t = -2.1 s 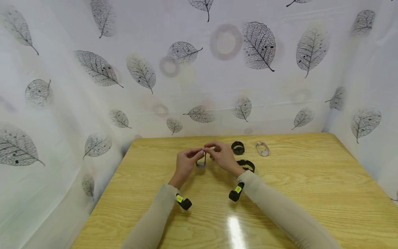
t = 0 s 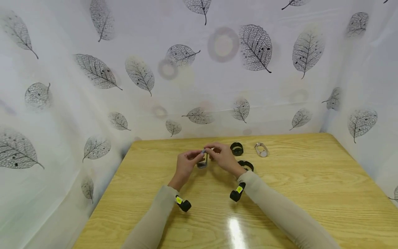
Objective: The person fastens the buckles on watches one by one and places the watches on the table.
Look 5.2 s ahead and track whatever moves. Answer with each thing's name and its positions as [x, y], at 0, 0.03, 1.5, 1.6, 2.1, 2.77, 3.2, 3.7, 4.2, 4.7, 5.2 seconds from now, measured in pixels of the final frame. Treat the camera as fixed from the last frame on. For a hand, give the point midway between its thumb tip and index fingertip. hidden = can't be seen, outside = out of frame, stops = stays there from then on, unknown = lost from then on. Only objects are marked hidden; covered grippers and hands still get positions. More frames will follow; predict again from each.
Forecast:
grey-strap watch: [203, 159] [203, 159] [202, 159] [202, 159] [202, 161] [200, 154] [200, 155] [202, 154] [200, 154] [196, 155] [192, 155]
left hand: [203, 153] [203, 153] [202, 151] [202, 151] [204, 153] [198, 146] [198, 147] [197, 151] [196, 155] [192, 155] [190, 154]
right hand: [205, 149] [205, 149] [205, 148] [205, 149] [204, 152] [202, 147] [201, 153] [204, 151] [202, 152] [198, 154] [194, 153]

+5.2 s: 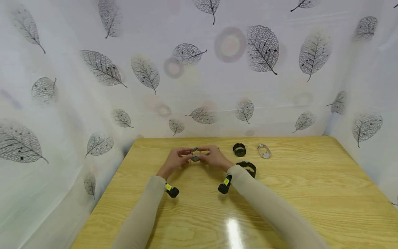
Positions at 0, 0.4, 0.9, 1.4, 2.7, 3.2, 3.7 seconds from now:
left hand: [193, 153] [191, 154] [191, 155] [190, 155] [190, 151] [190, 146] [185, 146]
right hand: [197, 152] [195, 153] [193, 154] [193, 154] [196, 148] [196, 143] [218, 143]

